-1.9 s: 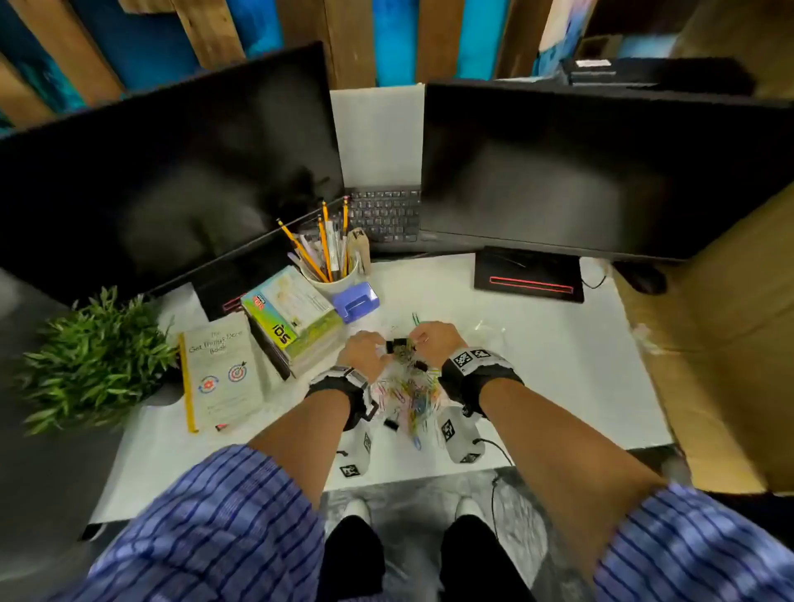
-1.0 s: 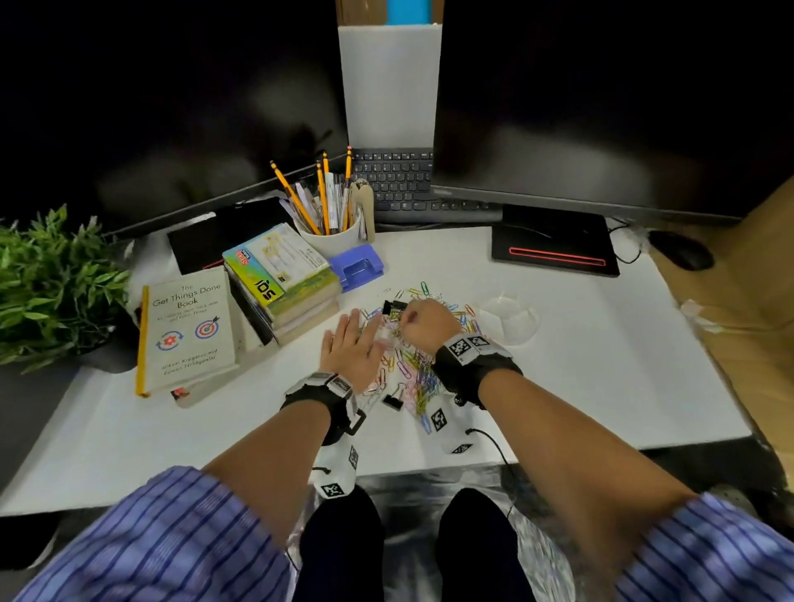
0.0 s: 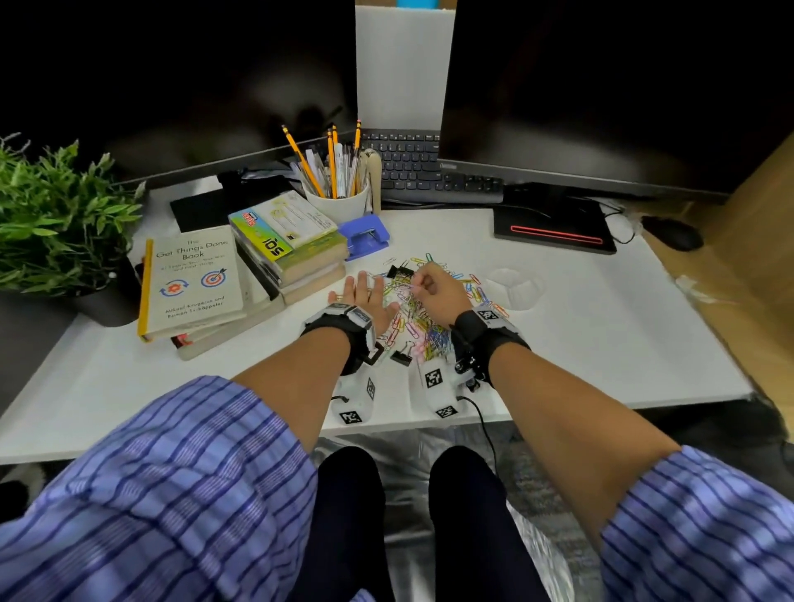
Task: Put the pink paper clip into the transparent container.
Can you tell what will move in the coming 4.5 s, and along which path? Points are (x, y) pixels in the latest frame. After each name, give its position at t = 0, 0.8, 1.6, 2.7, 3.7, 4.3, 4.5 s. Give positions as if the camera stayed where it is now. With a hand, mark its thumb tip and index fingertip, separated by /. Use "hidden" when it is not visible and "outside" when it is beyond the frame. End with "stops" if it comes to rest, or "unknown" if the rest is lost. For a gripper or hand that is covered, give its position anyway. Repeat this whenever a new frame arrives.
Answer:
left hand: (397, 273)/(385, 231) (370, 305)/(372, 282) (386, 304)/(392, 297) (381, 281)/(366, 285) (429, 300)/(425, 288) (436, 300)/(435, 299) (439, 301)/(436, 298)
right hand: (416, 289)/(414, 286) (401, 298)/(401, 289) (414, 286)/(411, 286) (410, 285)/(408, 290) (514, 273)/(507, 280) (479, 318)/(487, 316) (481, 323)/(490, 325)

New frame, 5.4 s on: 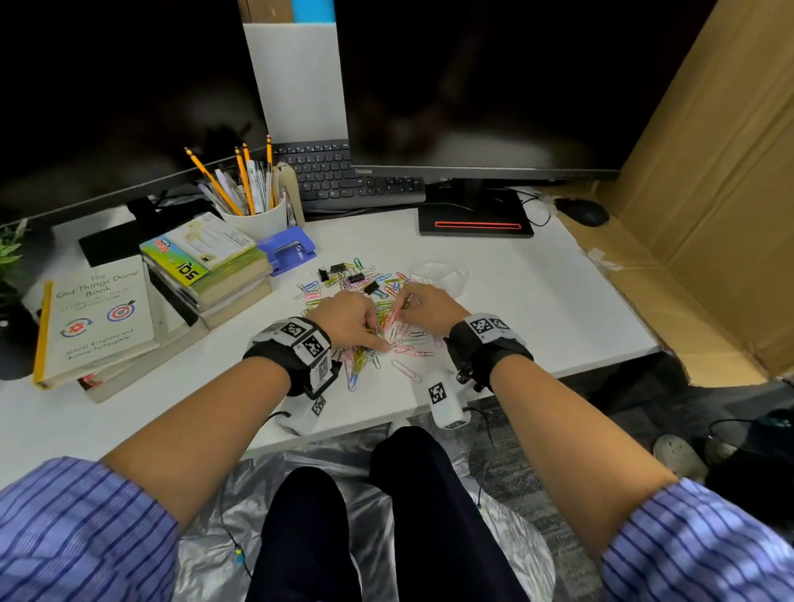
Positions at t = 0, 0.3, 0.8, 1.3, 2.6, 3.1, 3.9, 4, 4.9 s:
left hand: (391, 346)/(372, 328) (373, 324)/(374, 321) (380, 310)/(377, 312) (382, 319)/(376, 314) (382, 308)/(380, 313) (381, 311)/(382, 307) (375, 316)/(375, 315) (375, 316)/(376, 316) (380, 319)/(376, 322)
right hand: (398, 312)/(396, 311) (403, 314)/(395, 306) (398, 309)/(397, 310) (397, 318)/(393, 311) (469, 276)/(470, 251) (441, 283)/(432, 258) (403, 316)/(401, 320) stops

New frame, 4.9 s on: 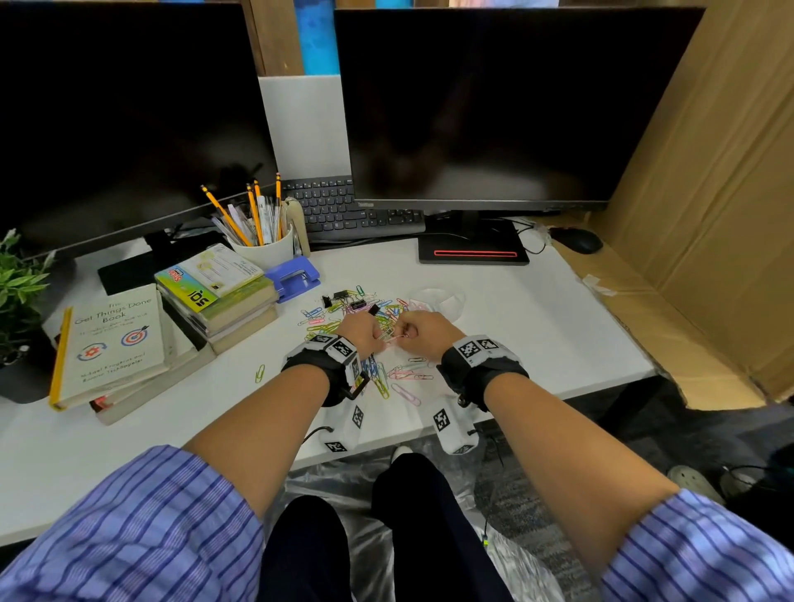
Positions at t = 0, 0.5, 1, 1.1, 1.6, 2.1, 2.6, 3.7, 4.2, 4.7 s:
small bunch of pink paper clips: (388, 340) hidden hidden hidden (408, 316) (422, 293) (443, 260) (438, 310) stops
left hand: (380, 343)/(376, 347) (378, 340)/(371, 346) (377, 334)/(370, 341) (378, 335)/(371, 340) (399, 305)/(398, 311) (418, 292)/(419, 294) (439, 274)/(439, 277) (429, 288)/(437, 292) (371, 320)/(363, 327) (327, 355)/(311, 354)
right hand: (403, 338)/(398, 339) (410, 377)/(407, 362) (409, 362)/(413, 365) (412, 354)/(411, 355) (424, 314)/(414, 314) (433, 291)/(425, 287) (457, 273)/(450, 268) (464, 281)/(464, 291) (436, 354)/(447, 334) (435, 346)/(439, 346)

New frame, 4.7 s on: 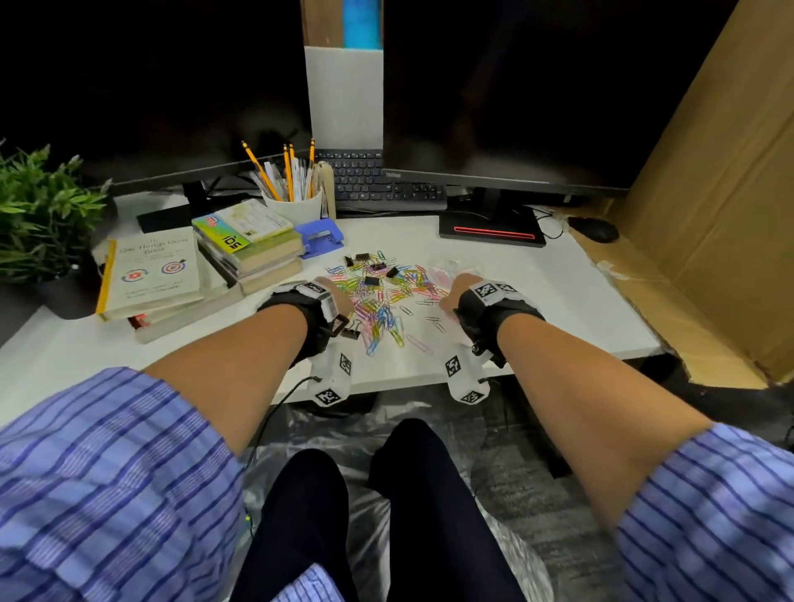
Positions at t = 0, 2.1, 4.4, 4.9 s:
pile of colored paper clips: (382, 298) (382, 298) (364, 291) (380, 284)
left hand: (347, 305)/(331, 305) (435, 261)/(434, 254) (367, 340)/(332, 319) unknown
right hand: (450, 305)/(453, 306) (477, 247)/(473, 244) (366, 338)/(383, 335) (438, 300)/(443, 301)

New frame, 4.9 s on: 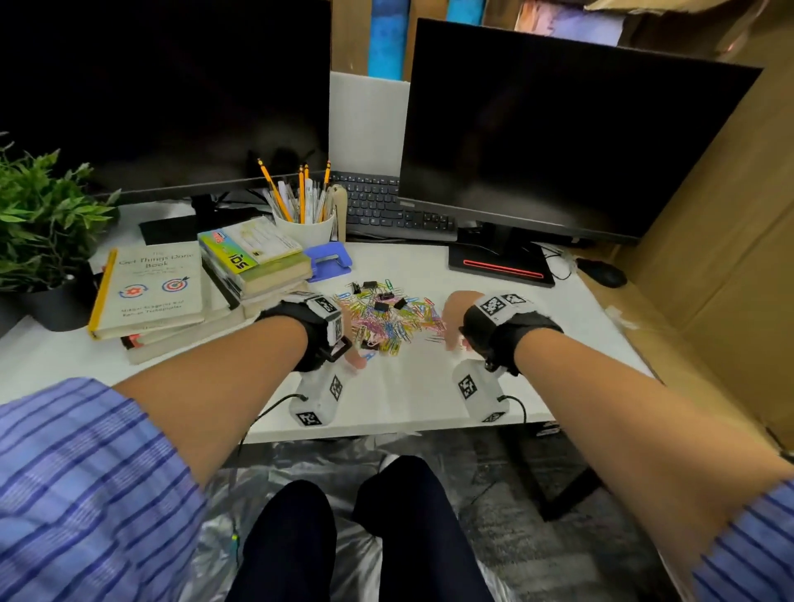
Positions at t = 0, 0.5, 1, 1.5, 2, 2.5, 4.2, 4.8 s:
right hand: (446, 338)/(451, 338) (416, 332)/(416, 327) (380, 329)/(381, 325) (392, 309)/(397, 312) (392, 332)/(407, 330) (388, 341)/(405, 338) (418, 301)/(419, 306) (465, 288)/(450, 293)

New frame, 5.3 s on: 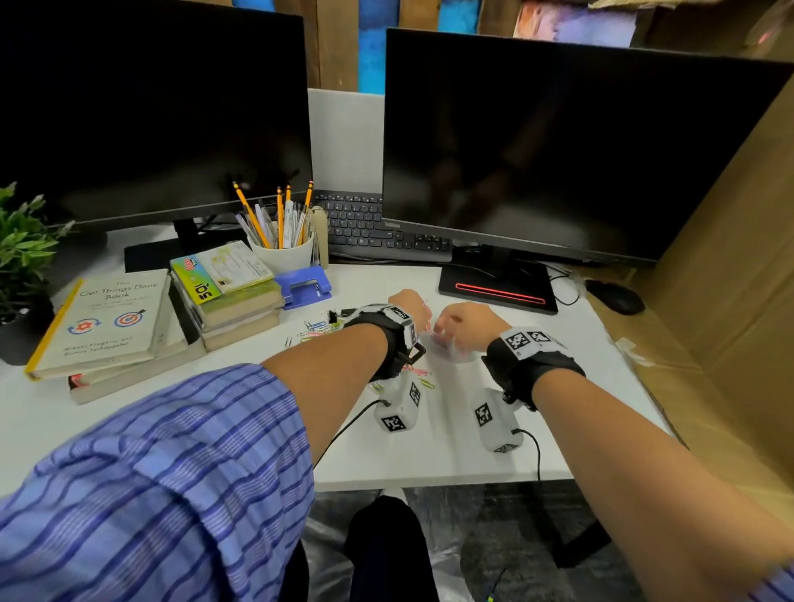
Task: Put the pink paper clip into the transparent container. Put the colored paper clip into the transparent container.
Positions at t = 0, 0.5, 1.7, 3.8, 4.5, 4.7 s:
pile of colored paper clips: (325, 329) (325, 329) (325, 329) (365, 341) (361, 347) (369, 354)
left hand: (425, 309)/(427, 322) (457, 312)/(452, 321) (449, 310)/(451, 309) (414, 399)/(362, 352) (348, 363)/(315, 327) (335, 340)/(331, 317)
right hand: (446, 323)/(442, 329) (471, 311)/(477, 330) (477, 323)/(481, 326) (418, 360)/(461, 327) (373, 367)/(357, 338) (375, 341)/(355, 333)

